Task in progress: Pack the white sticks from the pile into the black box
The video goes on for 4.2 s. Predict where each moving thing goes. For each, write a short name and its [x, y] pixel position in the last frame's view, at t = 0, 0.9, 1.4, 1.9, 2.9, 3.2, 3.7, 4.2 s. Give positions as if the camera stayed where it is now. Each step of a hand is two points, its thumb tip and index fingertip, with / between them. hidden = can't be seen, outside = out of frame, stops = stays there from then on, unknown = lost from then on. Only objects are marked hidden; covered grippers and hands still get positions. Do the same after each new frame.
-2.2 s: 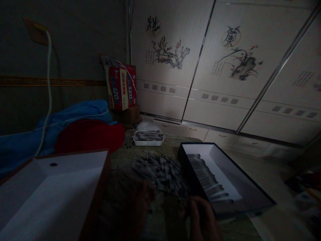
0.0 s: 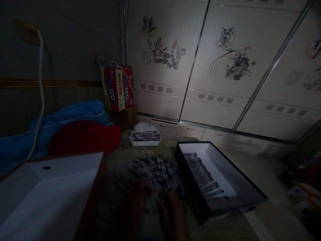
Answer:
right hand: [165, 202]/[163, 195] [168, 199]/[165, 196] [166, 200]/[164, 196] [169, 196]/[166, 199] [167, 202]/[167, 201] [165, 206]/[165, 200] [163, 209]/[166, 203] [165, 210]/[166, 202]

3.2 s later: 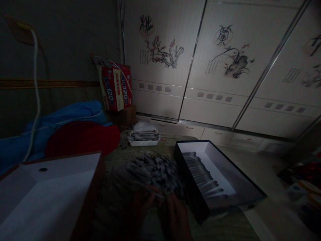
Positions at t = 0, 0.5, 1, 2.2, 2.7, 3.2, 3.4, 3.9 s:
white stick in clear wrapper: [150, 190] [151, 190] [151, 191] [151, 190] [154, 191] [163, 193] [164, 193] [155, 200]
left hand: [157, 191]/[157, 192] [157, 190]/[157, 192] [156, 191]/[157, 192] [155, 192]/[157, 193] [157, 196]/[160, 195] [154, 202]/[160, 201] [156, 199]/[162, 197] [145, 184]/[144, 178]
right hand: [164, 206]/[164, 200] [161, 209]/[165, 203] [163, 210]/[164, 201] [163, 211]/[163, 204] [165, 207]/[165, 193] [180, 195]/[177, 191] [178, 199]/[176, 194] [160, 211]/[156, 209]

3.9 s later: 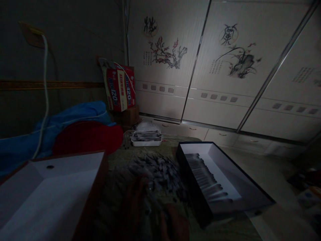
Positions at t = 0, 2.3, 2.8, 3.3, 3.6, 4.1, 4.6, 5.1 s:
white stick in clear wrapper: [156, 202] [207, 178] [212, 190] [211, 187] hidden hidden hidden hidden
left hand: [146, 184]/[146, 178] [142, 181]/[143, 177] [143, 181]/[144, 178] [141, 181]/[143, 179] [140, 183]/[140, 178] [136, 184]/[138, 180] [136, 184]/[138, 181] [150, 194]/[154, 185]
right hand: [162, 213]/[158, 211] [211, 190]/[205, 182] [222, 192]/[224, 197] [218, 190]/[221, 195] [195, 185]/[191, 188] [167, 194]/[165, 191] [160, 206]/[155, 198] [160, 204]/[162, 204]

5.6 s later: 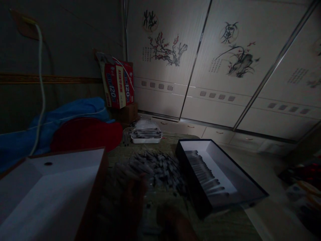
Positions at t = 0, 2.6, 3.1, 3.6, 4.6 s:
white stick in clear wrapper: [153, 199] [166, 197] [165, 193] [162, 188] [157, 187]
left hand: [145, 180]/[145, 176] [145, 177]/[146, 180] [150, 179]/[152, 183] [146, 184]/[143, 182] [154, 184]/[155, 186]

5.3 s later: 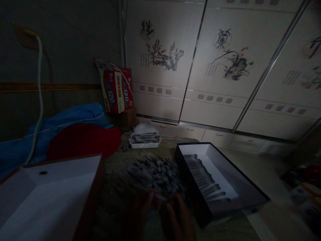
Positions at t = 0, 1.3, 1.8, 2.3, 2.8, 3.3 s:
white stick in clear wrapper: [154, 194] [155, 196] [155, 195] [156, 197] [165, 194] [174, 195]
left hand: [156, 191]/[156, 194] [157, 192]/[158, 195] [158, 192]/[157, 195] [157, 193]/[158, 197] [157, 200]/[158, 193] [153, 185]/[158, 185]
right hand: [169, 210]/[169, 201] [170, 209]/[168, 201] [169, 212]/[166, 206] [169, 216]/[166, 210] [174, 205]/[172, 196] [180, 198]/[178, 194]

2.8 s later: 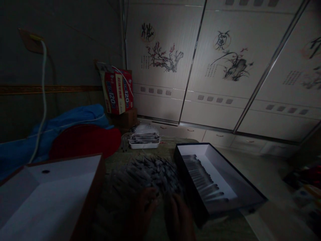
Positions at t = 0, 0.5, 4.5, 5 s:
white stick in clear wrapper: [162, 194] [172, 194] [207, 184] [206, 177]
left hand: [155, 200]/[156, 193] [152, 185]/[157, 185] unknown
right hand: [172, 205]/[170, 196] [178, 198]/[176, 194] [218, 191]/[213, 194] [212, 178]/[208, 182]

